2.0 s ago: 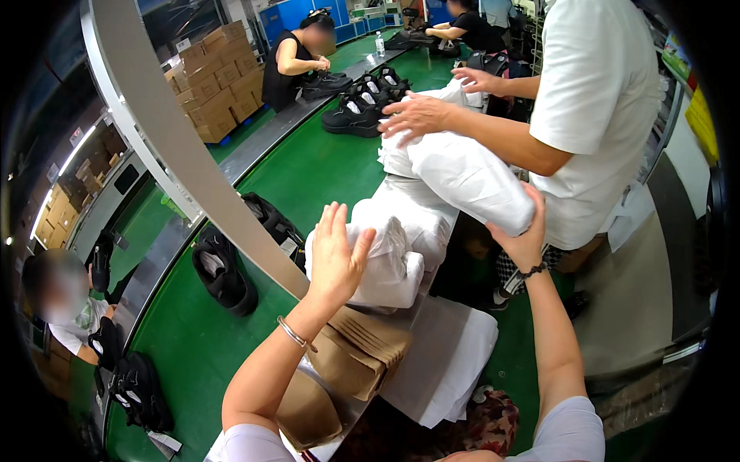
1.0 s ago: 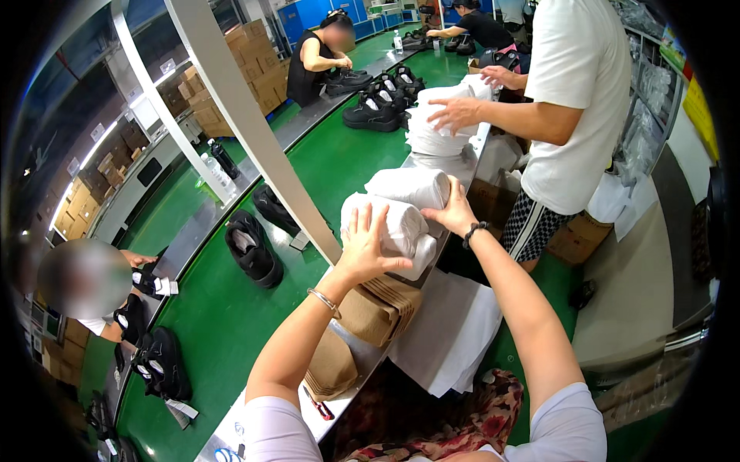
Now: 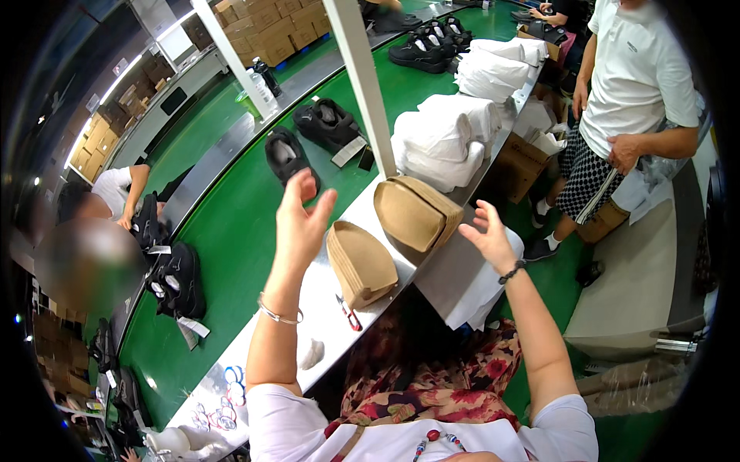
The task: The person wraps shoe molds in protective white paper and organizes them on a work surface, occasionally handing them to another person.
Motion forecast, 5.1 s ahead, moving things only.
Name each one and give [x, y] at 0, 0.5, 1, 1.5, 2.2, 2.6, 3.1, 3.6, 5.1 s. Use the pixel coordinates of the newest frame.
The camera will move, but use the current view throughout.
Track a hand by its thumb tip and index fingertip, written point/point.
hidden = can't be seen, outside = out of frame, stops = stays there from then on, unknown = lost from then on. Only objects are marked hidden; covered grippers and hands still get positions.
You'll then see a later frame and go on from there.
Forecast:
short stack of brown shoe molds: [361, 264] [373, 255] [368, 256] [368, 256] [368, 256] [371, 247] [386, 241] stops
stack of white paper sheets: [465, 275] [465, 275] [465, 275] [468, 267] [468, 264] [466, 265] [464, 266] [460, 268] [502, 258]
left hand: [338, 197]/[314, 172] [374, 250]/[343, 235] [393, 335]/[395, 333] [419, 351]/[419, 349] [387, 315]/[366, 297] [394, 282]/[361, 242] [401, 271]/[380, 234] [398, 266]/[358, 235] [370, 245]/[341, 236]
right hand: [463, 226]/[478, 202] [448, 236]/[460, 216] [451, 322]/[459, 316] [449, 290]/[459, 273] [455, 296]/[463, 276] [474, 294]/[493, 303] [475, 306]/[482, 319] [484, 321]/[471, 317] [541, 303]/[535, 306]

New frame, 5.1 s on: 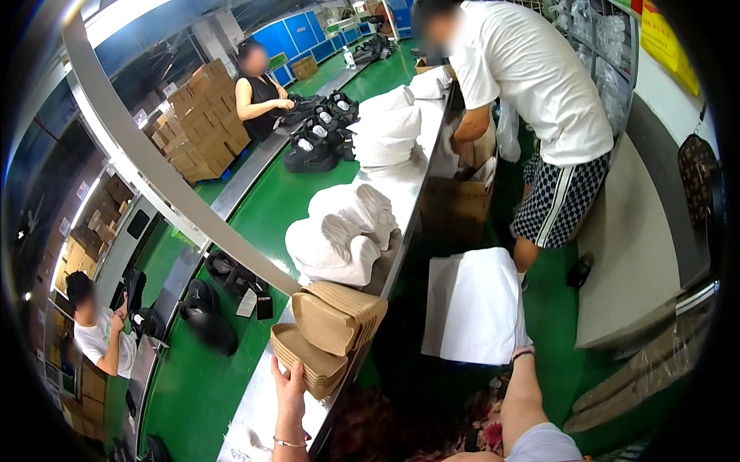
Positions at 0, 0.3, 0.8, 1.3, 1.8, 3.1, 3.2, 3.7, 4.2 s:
blue plastic stool: [476, 365] [473, 363] [492, 361] stops
clear plastic bag of shoe molds: hidden [475, 94] [475, 94] [475, 94] [511, 146] [564, 317] [568, 323] [566, 349] [559, 350]
left hand: [295, 365]/[275, 357] [300, 364]/[283, 351] [294, 357]/[275, 348] [289, 395]/[253, 385] [437, 346]/[420, 324] [539, 324]/[544, 317] [536, 329]/[542, 321] [533, 340]/[538, 335] [526, 338]/[531, 334]
right hand: [531, 335]/[526, 339] [504, 323]/[515, 312] [418, 288]/[437, 268] [529, 284]/[542, 265] [516, 144]/[523, 126] [560, 357]/[576, 333] [551, 369]/[568, 343] [541, 386]/[563, 361] [535, 389]/[556, 365]

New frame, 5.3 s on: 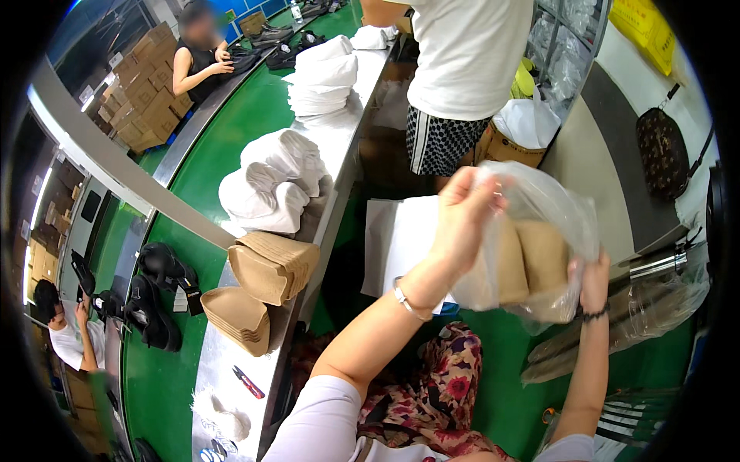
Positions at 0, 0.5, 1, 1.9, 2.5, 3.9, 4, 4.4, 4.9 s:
clear plastic bag of shoe molds: [530, 252] [438, 140] [430, 133] [474, 148] [331, 167] stops
brown cardboard shoe mold: hidden hidden hidden hidden hidden [223, 274] [206, 277] [299, 333] [334, 346]
left hand: [495, 185]/[499, 183] [367, 173]/[358, 161] [390, 352]/[383, 342] [357, 348]/[349, 335] [245, 367]/[226, 359] [211, 277]/[220, 278] [198, 292]/[209, 295] [282, 353]/[289, 350] [309, 352]/[319, 348]
right hand: [583, 252]/[579, 243] [510, 82]/[500, 74] [493, 88]/[491, 82] [537, 83]/[535, 83] [444, 94]/[458, 76] [273, 240]/[277, 233] [275, 243]/[281, 229] [326, 366]/[335, 325] [359, 390]/[366, 351]

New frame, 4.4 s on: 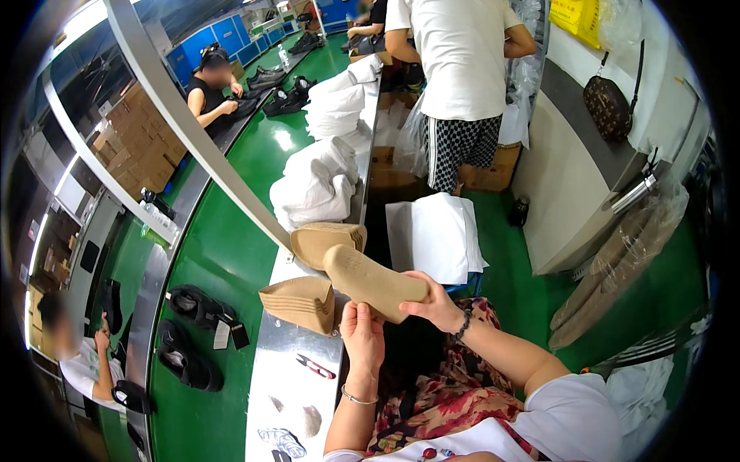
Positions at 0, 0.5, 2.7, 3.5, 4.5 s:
brown cardboard shoe mold: [375, 284] [393, 312] [411, 328] [396, 246] [407, 246]
sheet of white wrapping paper: hidden hidden [434, 233] [435, 222] [440, 279]
left hand: [362, 305]/[369, 301] [373, 320]/[380, 316] [397, 330]/[401, 332] [383, 248]/[387, 246] [412, 271]/[416, 262]
right hand: [403, 307]/[401, 275] [422, 350]/[420, 313] [412, 219]/[412, 206] [443, 216]/[435, 212] [401, 256]/[405, 216]

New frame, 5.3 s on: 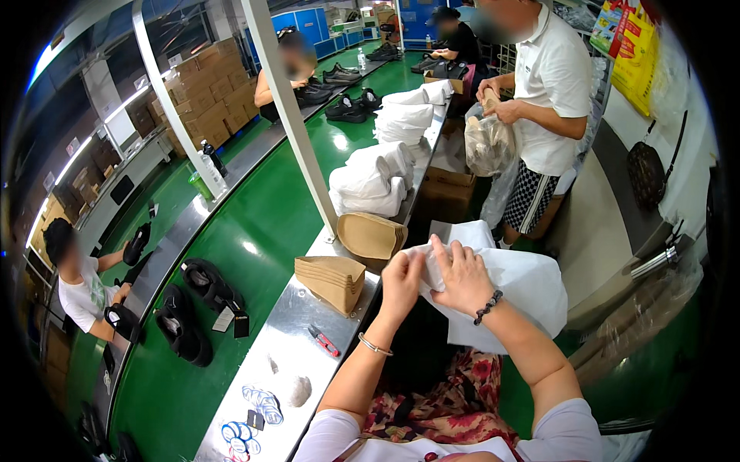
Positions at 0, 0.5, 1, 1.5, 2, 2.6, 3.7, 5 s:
brown cardboard shoe mold: [437, 266] [447, 269] [429, 294] [429, 290] [406, 277] [387, 279] [414, 285] [410, 295]
sheet of white wrapping paper: [497, 289] [465, 270] [434, 302] [433, 306] [406, 277] [381, 276] [407, 282] [410, 294]
left hand: [422, 256]/[420, 256] [433, 287]/[428, 262] [413, 291]/[421, 280] [394, 293]/[429, 281] [400, 283]/[409, 271] [378, 288]/[404, 270] [423, 304]/[423, 277] [357, 266]/[373, 263]
right hand: [437, 291]/[438, 237] [425, 257]/[466, 210] [458, 269]/[438, 273] [456, 274]/[439, 274] [435, 327]/[439, 270] [423, 300]/[421, 289] [458, 280]/[438, 278] [424, 329]/[447, 288]

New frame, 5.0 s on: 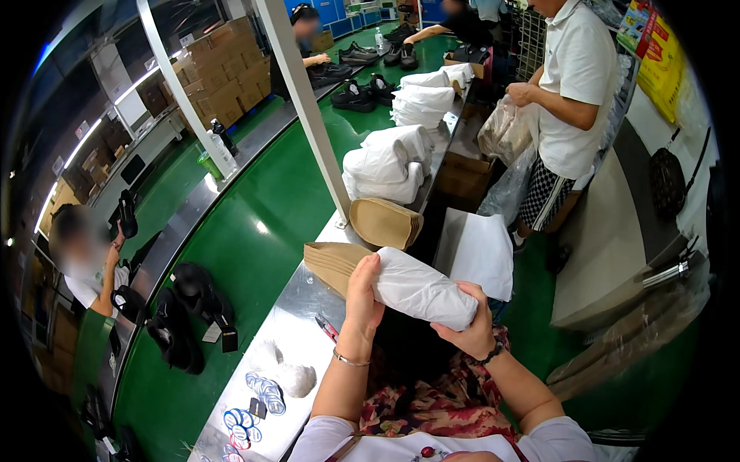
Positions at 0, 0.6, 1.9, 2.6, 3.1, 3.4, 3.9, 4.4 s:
short stack of brown shoe molds: [333, 264] [333, 264] [336, 267] [310, 281] [318, 283] [321, 286] [316, 280] [317, 291]
brown cardboard shoe mold: [424, 290] [419, 279] [405, 190] [350, 262] [351, 255] [351, 255] [351, 255] hidden
sheet of white wrapping paper: [424, 290] [419, 279] [405, 190] [350, 262] [351, 255] [351, 255] [351, 255] hidden
brown cardboard shoe mold: hidden hidden [334, 261] [305, 278] [311, 275] [313, 277] [316, 267] [326, 240]
left hand: [370, 257]/[388, 254] [362, 246]/[394, 243] [358, 288]/[339, 281] [332, 296]/[303, 281] [310, 288]/[290, 285] [304, 275]/[291, 274] [301, 279]/[288, 269] [284, 284]/[270, 281]
right hand: [436, 326]/[464, 286] [436, 313]/[457, 268] [424, 225]/[446, 177] [367, 287]/[382, 251] [306, 280]/[317, 282] [313, 275]/[316, 281] [314, 276]/[323, 282] [357, 236]/[353, 236]

